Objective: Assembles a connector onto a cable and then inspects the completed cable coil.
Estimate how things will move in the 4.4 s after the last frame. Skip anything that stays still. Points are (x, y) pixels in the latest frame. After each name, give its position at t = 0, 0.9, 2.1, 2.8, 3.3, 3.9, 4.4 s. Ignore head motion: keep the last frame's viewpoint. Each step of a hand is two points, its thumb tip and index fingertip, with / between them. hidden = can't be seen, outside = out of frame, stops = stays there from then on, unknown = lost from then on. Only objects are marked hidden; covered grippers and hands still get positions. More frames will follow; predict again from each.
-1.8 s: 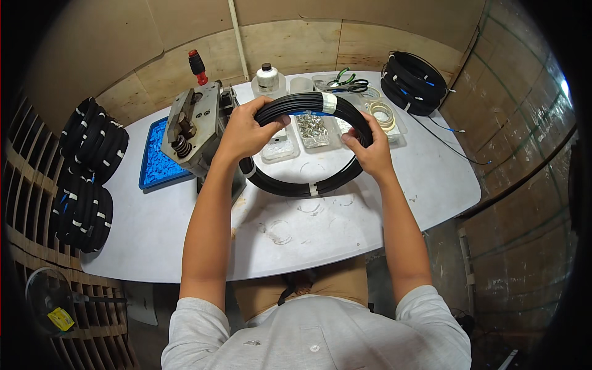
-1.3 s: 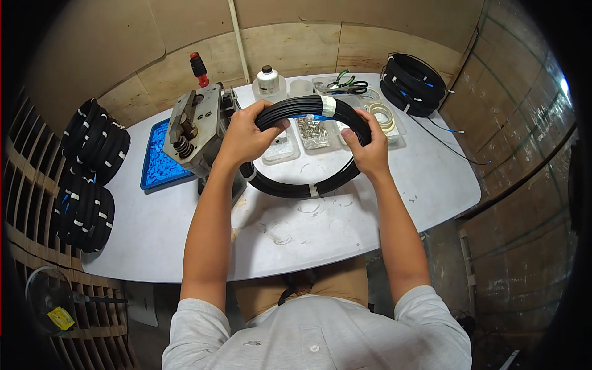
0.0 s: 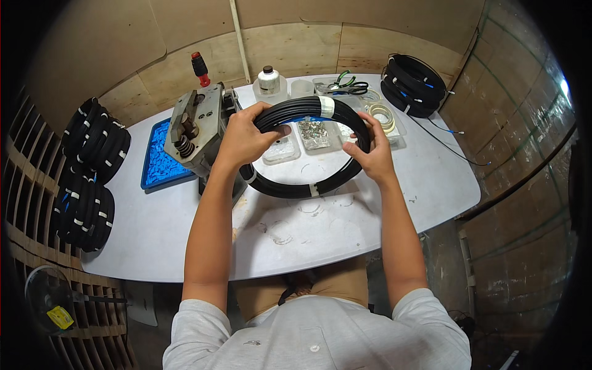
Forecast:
black cable coil with white tape: (306, 147) (316, 153) (317, 163) (320, 158) (323, 163) (326, 144) (326, 148)
left hand: (285, 130)/(278, 120) (289, 134)/(280, 121) (266, 152)/(265, 155) (276, 148)/(268, 135) (251, 136)/(268, 136) (272, 158)/(261, 160) (282, 149)/(276, 139)
right hand: (342, 145)/(356, 119) (352, 138)/(357, 125) (374, 134)/(371, 127) (384, 144)/(379, 128) (392, 143)/(375, 130) (387, 143)/(375, 149) (389, 149)/(378, 157)

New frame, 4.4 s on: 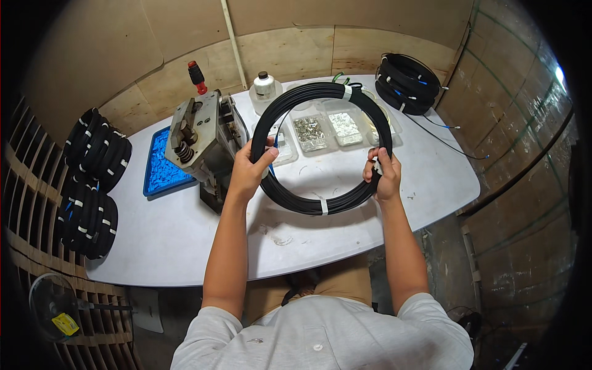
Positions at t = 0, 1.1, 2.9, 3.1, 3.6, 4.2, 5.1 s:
left hand: (278, 152)/(273, 143) (266, 146)/(263, 141) (264, 149)/(263, 152) (268, 150)/(266, 152) (272, 155)/(267, 152) (272, 150)/(272, 152) (272, 158)/(272, 146)
right hand: (384, 147)/(374, 155) (374, 140)/(365, 150) (387, 142)/(369, 133) (388, 140)/(371, 131) (386, 141)/(374, 132) (374, 152)/(377, 134) (379, 155)/(381, 133)

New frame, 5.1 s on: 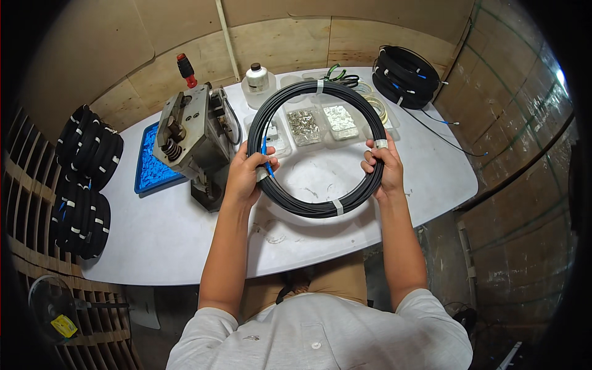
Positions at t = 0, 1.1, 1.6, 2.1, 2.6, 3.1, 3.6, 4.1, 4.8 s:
black cable coil with white tape: (316, 149) (317, 140) (311, 142) (311, 145) (309, 156) (313, 140) (310, 139) (313, 136) (315, 138)
left hand: (264, 154)/(264, 141) (263, 155)/(257, 165) (262, 149)/(258, 149) (262, 147)/(257, 150) (228, 133)/(247, 140) (262, 165)/(254, 164) (262, 151)/(256, 141) (266, 158)/(261, 146) (246, 143)/(258, 144)
right hand: (375, 150)/(378, 128) (383, 133)/(372, 140) (380, 133)/(370, 142) (379, 134)/(369, 142) (368, 150)/(367, 125) (387, 132)/(369, 134) (390, 133)/(370, 134) (395, 132)/(375, 131) (396, 133)/(375, 132)

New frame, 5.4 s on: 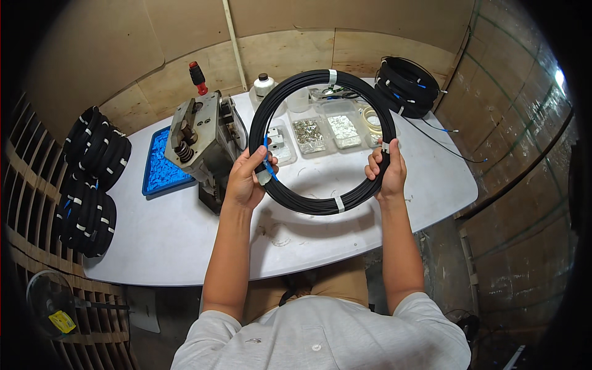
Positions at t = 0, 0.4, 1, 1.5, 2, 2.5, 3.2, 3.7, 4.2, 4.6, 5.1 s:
black cable coil with white tape: (322, 142) (321, 144) (314, 137) (314, 138) (311, 143) (312, 143) (312, 154) (310, 148) (303, 141) (306, 145) (308, 157)
left hand: (259, 146)/(269, 141) (253, 144)/(264, 133) (219, 140)/(256, 153) (243, 146)/(254, 160) (237, 147)/(256, 154) (258, 151)/(260, 159) (233, 147)/(244, 136) (213, 153)/(238, 156) (265, 162)/(237, 140) (263, 163)/(236, 135) (257, 159)/(241, 129)
right hand: (398, 139)/(379, 139) (396, 139)/(380, 131) (368, 154)/(375, 133) (387, 138)/(377, 144) (382, 143)/(370, 149) (384, 142)/(371, 149) (386, 152)/(380, 126) (370, 146)/(376, 132) (371, 141)/(367, 157) (363, 144)/(361, 149) (366, 147)/(360, 148)

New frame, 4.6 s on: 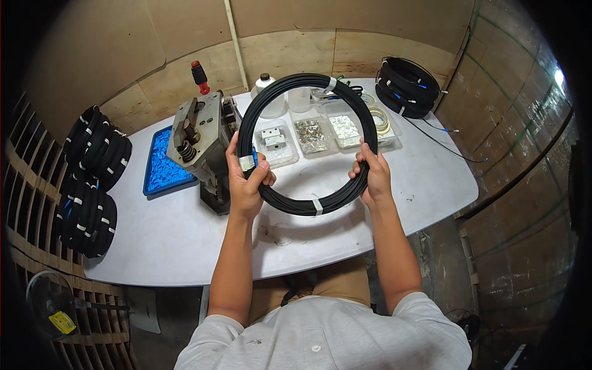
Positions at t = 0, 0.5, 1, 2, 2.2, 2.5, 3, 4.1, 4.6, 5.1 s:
black cable coil with white tape: (308, 144) (310, 156) (320, 158) (309, 156) (316, 153) (322, 144) (325, 142) (320, 142) (317, 153) (327, 138)
left hand: (265, 162)/(238, 134) (259, 159)/(243, 128) (247, 155)/(249, 131) (253, 145)/(250, 152) (254, 160)/(251, 137) (282, 202)/(252, 148) (292, 177)/(272, 157) (271, 158)/(261, 148) (260, 154)/(245, 137) (255, 156)/(263, 150)
right hand: (365, 144)/(362, 148) (368, 147)/(361, 147) (380, 144)/(374, 142) (366, 142)/(361, 145) (376, 141)/(374, 144) (381, 139)/(380, 146) (386, 139)/(385, 145) (383, 146)/(377, 147) (389, 151)/(382, 126) (378, 148)/(384, 140)

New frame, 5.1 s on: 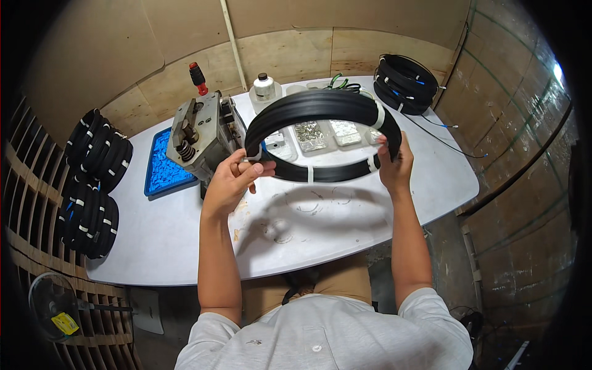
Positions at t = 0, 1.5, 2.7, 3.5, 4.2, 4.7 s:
black cable coil with white tape: (323, 136) (306, 149) (307, 156) (311, 152) (309, 123) (309, 138)
left hand: (252, 156)/(259, 150) (253, 155)/(248, 123) (249, 151)/(254, 145) (243, 138)/(260, 142) (240, 154)/(240, 126) (249, 139)/(255, 147)
right hand: (374, 144)/(380, 136) (378, 144)/(367, 151) (375, 148)/(367, 159) (377, 142)/(368, 151) (371, 138)/(367, 127) (385, 116)/(366, 126)

